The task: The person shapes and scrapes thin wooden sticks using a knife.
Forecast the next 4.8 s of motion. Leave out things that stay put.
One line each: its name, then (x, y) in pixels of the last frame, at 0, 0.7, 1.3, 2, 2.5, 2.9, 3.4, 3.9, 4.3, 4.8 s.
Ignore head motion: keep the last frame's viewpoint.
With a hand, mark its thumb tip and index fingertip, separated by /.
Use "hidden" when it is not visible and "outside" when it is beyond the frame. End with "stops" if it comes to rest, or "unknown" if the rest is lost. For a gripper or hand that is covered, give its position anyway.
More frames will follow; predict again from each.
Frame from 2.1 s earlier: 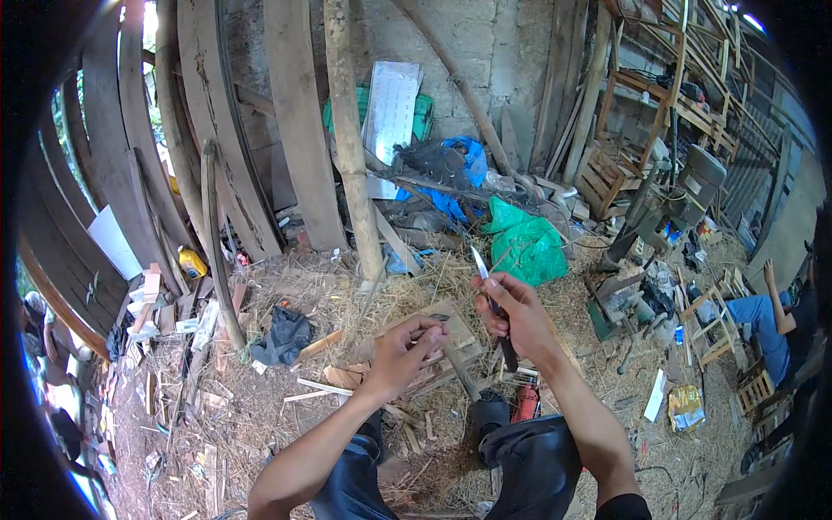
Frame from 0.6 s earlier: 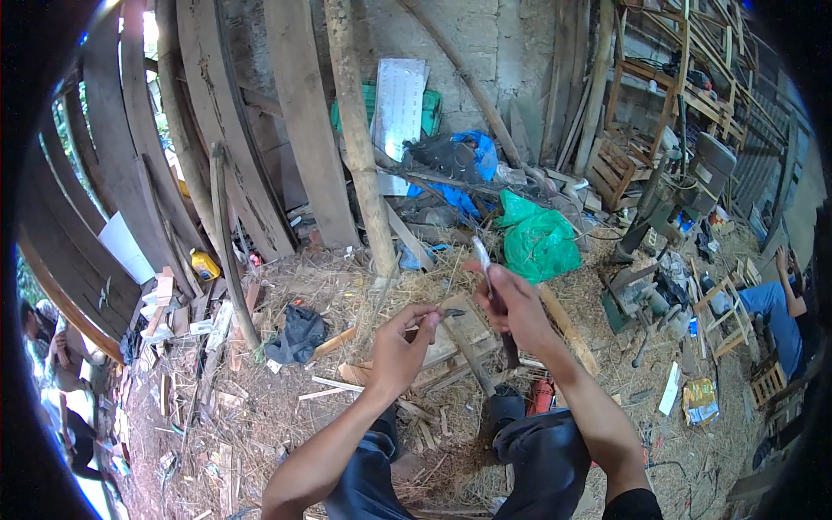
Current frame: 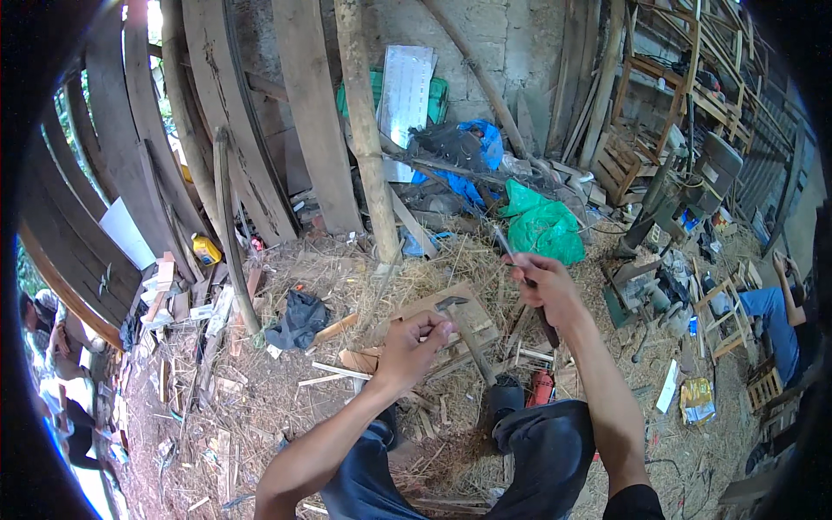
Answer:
knife with dark handle: (526, 282) (488, 317) (492, 313) (578, 277) (483, 318) (557, 280) (480, 320) (518, 298) (524, 289) (496, 311)
thin wooden stick: (471, 294) (475, 300) (464, 297) (493, 294) (476, 296) (489, 300) (473, 301) (470, 298) (479, 303) (479, 302)
left hand: (448, 325)/(453, 328) (455, 321)/(461, 330) (441, 317)/(447, 327) (443, 324)/(444, 334) (451, 318)/(455, 330) (450, 330)/(453, 343) (451, 318)/(455, 332) (445, 322)/(448, 335) stops
right hand: (520, 257)/(507, 260) (477, 293)/(479, 310) (477, 293)/(468, 288) (564, 248)/(559, 249) (472, 303)/(462, 302) (557, 249)/(549, 250) (468, 302)/(458, 308) (510, 273)/(500, 274) (513, 268)/(505, 276) (483, 290)/(477, 299)

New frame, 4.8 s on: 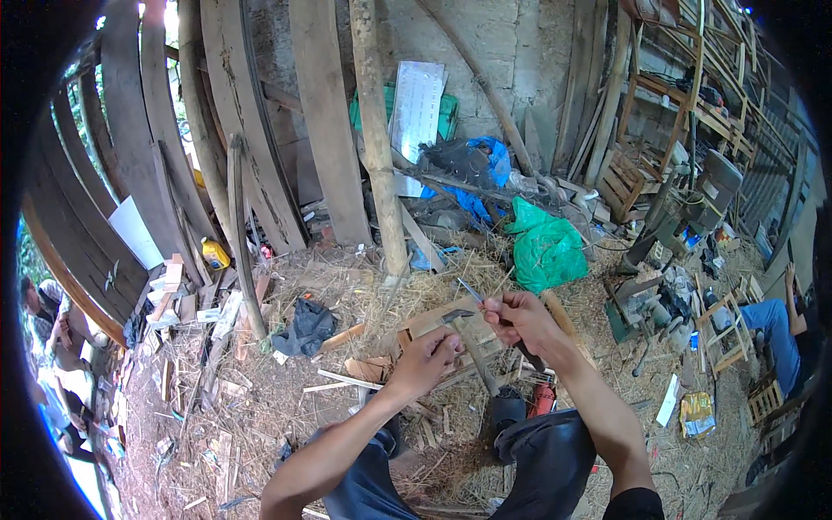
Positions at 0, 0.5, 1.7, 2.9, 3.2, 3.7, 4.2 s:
knife with dark handle: (501, 321) (507, 315) (558, 290) (502, 316) (568, 288) (530, 299) (506, 318)
thin wooden stick: (485, 312) (468, 307) (484, 308) stops
left hand: (455, 338)/(457, 348) (442, 333)/(446, 344) (441, 342)/(441, 345) (446, 330)/(446, 330) (439, 335)/(439, 333) (443, 336)/(443, 332) (448, 331)/(448, 329)
right hand: (489, 301)/(483, 309) (500, 287)/(492, 291) (557, 264)/(549, 260) (491, 294)/(482, 299) (564, 262)/(556, 261) (526, 275)/(515, 277) (494, 295)/(483, 302)

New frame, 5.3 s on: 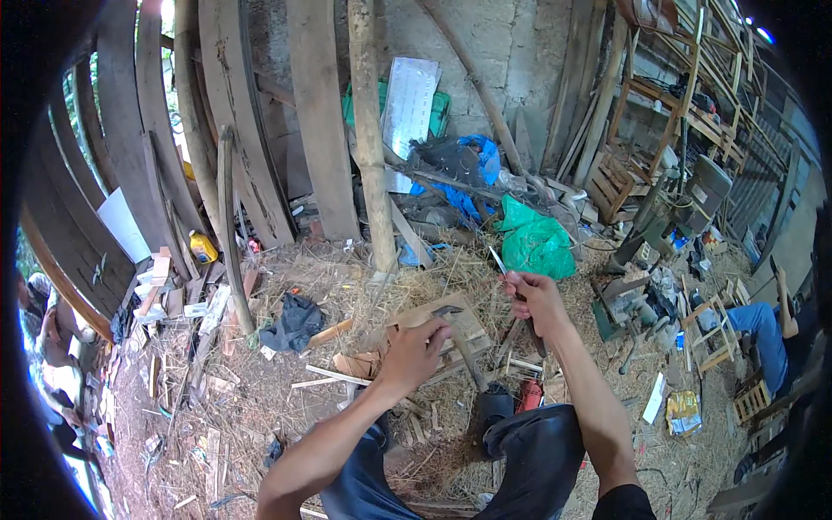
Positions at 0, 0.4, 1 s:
knife with dark handle: (520, 298) (564, 283) (551, 290)
left hand: (447, 329)/(446, 327) (440, 328)/(438, 325) (427, 327)/(423, 325)
right hand: (512, 273)/(503, 280) (566, 255)/(559, 250) (546, 268)/(537, 270)

